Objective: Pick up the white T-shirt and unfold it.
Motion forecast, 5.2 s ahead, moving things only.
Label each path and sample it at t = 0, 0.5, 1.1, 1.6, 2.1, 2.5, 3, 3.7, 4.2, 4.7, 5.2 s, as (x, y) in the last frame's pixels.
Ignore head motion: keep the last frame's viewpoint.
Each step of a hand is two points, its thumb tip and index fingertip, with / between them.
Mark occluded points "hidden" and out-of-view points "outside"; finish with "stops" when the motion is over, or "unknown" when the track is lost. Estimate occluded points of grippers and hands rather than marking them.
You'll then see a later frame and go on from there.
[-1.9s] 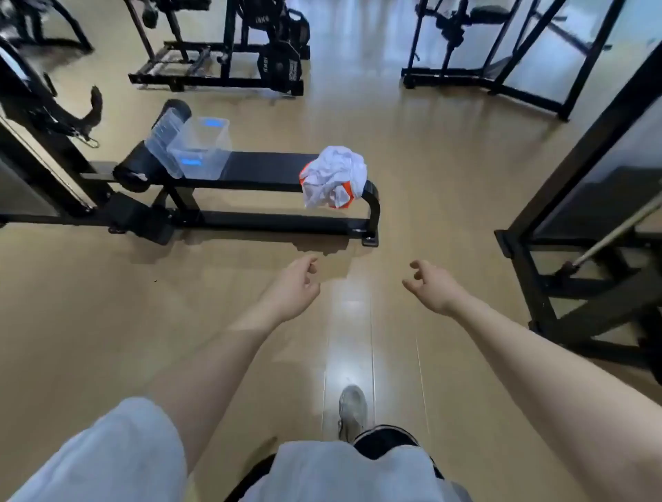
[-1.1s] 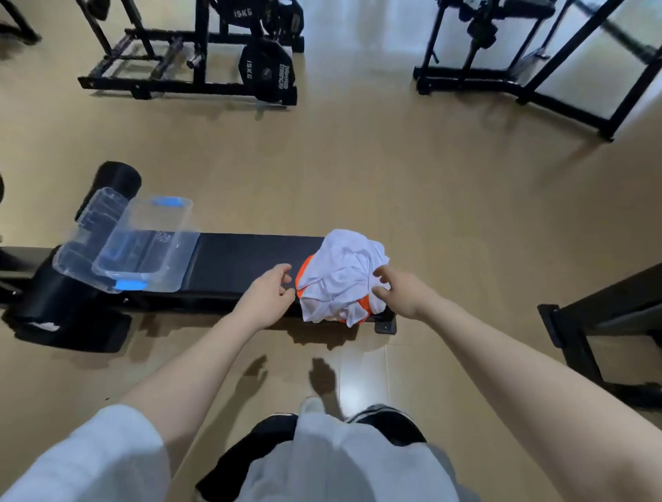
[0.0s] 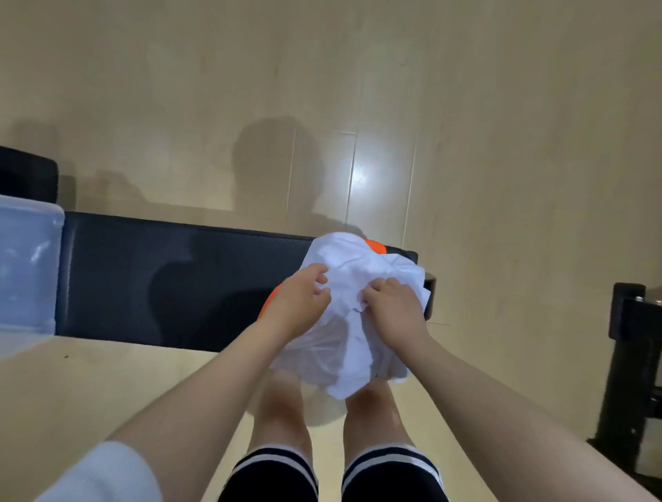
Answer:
white sleeveless T-shirt: (350, 314) (334, 322) (331, 304) (331, 297) (342, 291) (313, 205) (374, 234) (407, 294) (461, 326) (499, 397) outside
left hand: (325, 287)/(328, 264) (326, 294)/(324, 297) (254, 277)/(248, 284) (343, 328)/(334, 276) unknown
right hand: (369, 306)/(369, 307) (351, 309)/(348, 285) (346, 313)/(352, 306) (350, 249)/(347, 258) unknown

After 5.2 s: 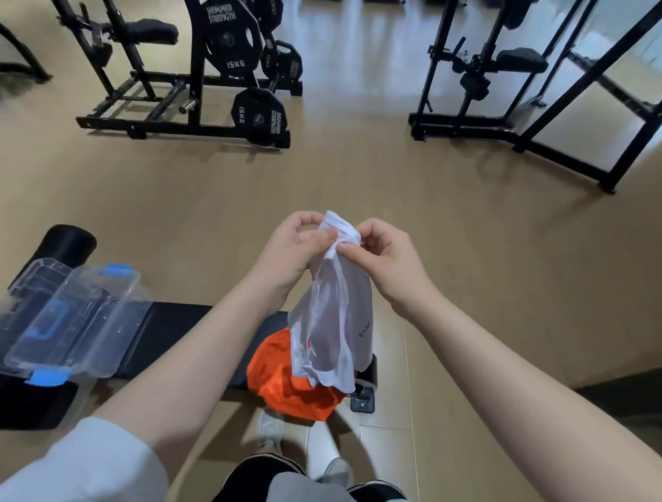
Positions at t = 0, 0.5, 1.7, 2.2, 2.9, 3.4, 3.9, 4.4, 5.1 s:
white sleeveless T-shirt: (333, 308) (281, 354) outside outside outside outside outside outside outside
left hand: (336, 230)/(331, 222) (285, 263)/(289, 266) (409, 449)/(420, 443) outside outside outside outside outside outside
right hand: (335, 245)/(347, 246) (307, 267)/(317, 269) (475, 494)/(499, 463) outside outside outside outside outside outside

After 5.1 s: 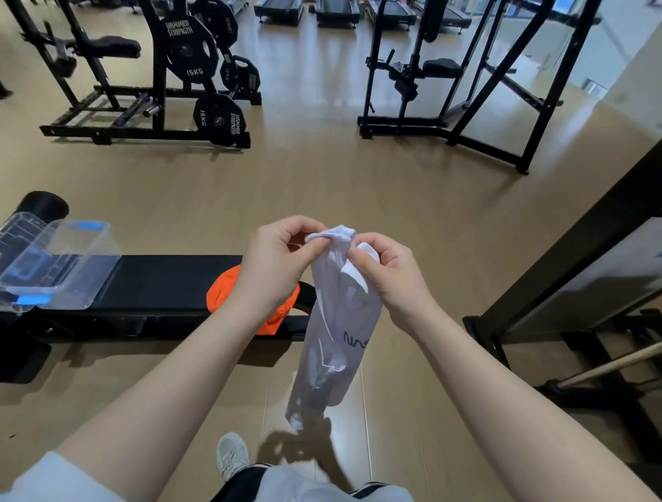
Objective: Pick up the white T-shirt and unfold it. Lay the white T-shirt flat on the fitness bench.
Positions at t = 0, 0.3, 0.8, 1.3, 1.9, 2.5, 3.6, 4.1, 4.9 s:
white sleeveless T-shirt: (336, 326) (349, 345) (301, 301) (169, 236) (178, 266) (206, 276) (219, 257) (224, 274) (215, 281)
left hand: (326, 237)/(333, 237) (305, 246)/(294, 255) (264, 242)/(259, 253) (105, 221)/(111, 227) (114, 274)/(112, 276) (225, 267)/(227, 265) (240, 241)/(236, 240) (232, 255)/(223, 250) (145, 272)/(132, 283)
right hand: (350, 252)/(343, 253) (402, 260)/(393, 253) (345, 210)/(336, 209) (174, 183)/(171, 181) (158, 233)/(156, 234) (252, 258)/(252, 262) (272, 244)/(276, 244) (258, 243)/(263, 242) (185, 263)/(184, 261)

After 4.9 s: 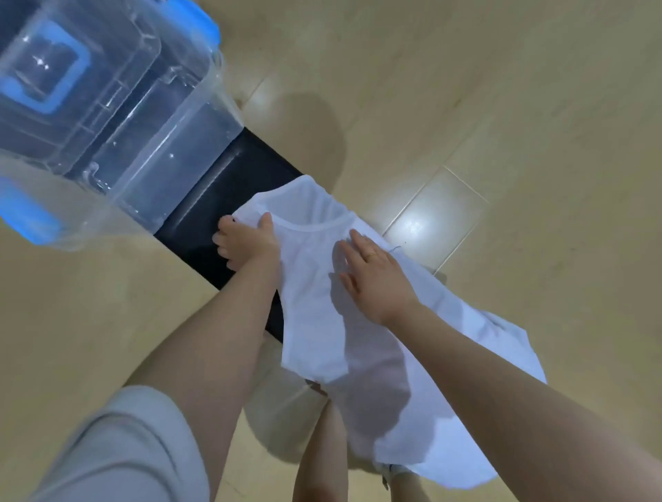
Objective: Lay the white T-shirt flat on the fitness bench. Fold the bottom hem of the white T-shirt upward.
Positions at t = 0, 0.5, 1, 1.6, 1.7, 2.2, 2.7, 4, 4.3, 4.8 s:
white sleeveless T-shirt: (372, 336) (334, 335) (344, 309) (340, 304) (339, 312) (339, 312) (339, 312) (357, 363) (389, 393) (382, 390)
left hand: (263, 213)/(235, 219) (168, 246)/(162, 253) (167, 283)/(165, 280) (186, 259)/(150, 257) (236, 256)/(209, 237) (251, 275)/(221, 240) (306, 391)/(306, 381) outside outside outside
right hand: (340, 268)/(343, 239) (278, 238)/(264, 211) (306, 168)/(318, 160) (274, 175)/(287, 139) (268, 246)/(272, 212) (356, 287)/(362, 259) (457, 481)/(471, 469) (506, 472)/(505, 483) (527, 488)/outside (562, 441)/(575, 425)

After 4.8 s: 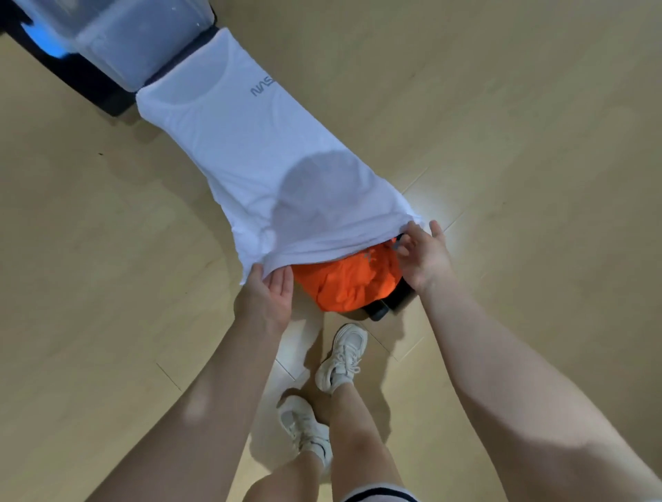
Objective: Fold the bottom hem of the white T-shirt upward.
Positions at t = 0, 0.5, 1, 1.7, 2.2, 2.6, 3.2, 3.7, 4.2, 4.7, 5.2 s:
white sleeveless T-shirt: (274, 171) (273, 162) (278, 159) (243, 122) (215, 107) (224, 107) (243, 121) (238, 118) stops
left hand: (263, 259)/(272, 257) (311, 219)/(303, 203) (320, 195)/(320, 198) (211, 133)/(206, 146) (131, 73)/(140, 83) (151, 82)/(153, 95) (223, 88)/(214, 70) (228, 99)/(215, 78) (192, 119)/(188, 79) (170, 140)/(177, 106) (224, 113)/(237, 85)
right hand: (405, 225)/(419, 219) (376, 214)/(389, 200) (389, 214)/(389, 210) (325, 85)/(322, 91) (230, 20)/(236, 30) (220, 15)/(236, 28) (254, 31)/(254, 35) (254, 97)/(265, 82) (266, 136)/(293, 121) (224, 165)/(262, 172) (235, 141)/(265, 132)

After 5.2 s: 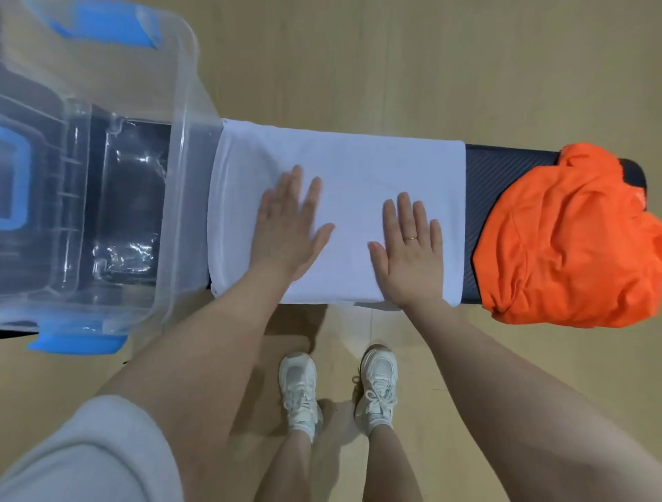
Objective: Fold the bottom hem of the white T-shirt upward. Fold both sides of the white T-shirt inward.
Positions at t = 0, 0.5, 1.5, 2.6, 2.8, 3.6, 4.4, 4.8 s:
white sleeveless T-shirt: (339, 214) (339, 214) (341, 246) (340, 215) stops
left hand: (326, 221)/(314, 176) (261, 326)/(212, 307) (286, 339)/(288, 325) (321, 317)/(314, 290) (304, 311)/(309, 296) (270, 258)/(249, 243) (312, 224)/(310, 217) (320, 226)/(317, 219)
right hand: (376, 241)/(392, 203) (454, 331)/(485, 310) (420, 359)/(414, 343) (415, 260)/(403, 229) (395, 254)/(379, 230) (445, 276)/(464, 260) (395, 248)/(385, 228) (404, 212)/(403, 209)

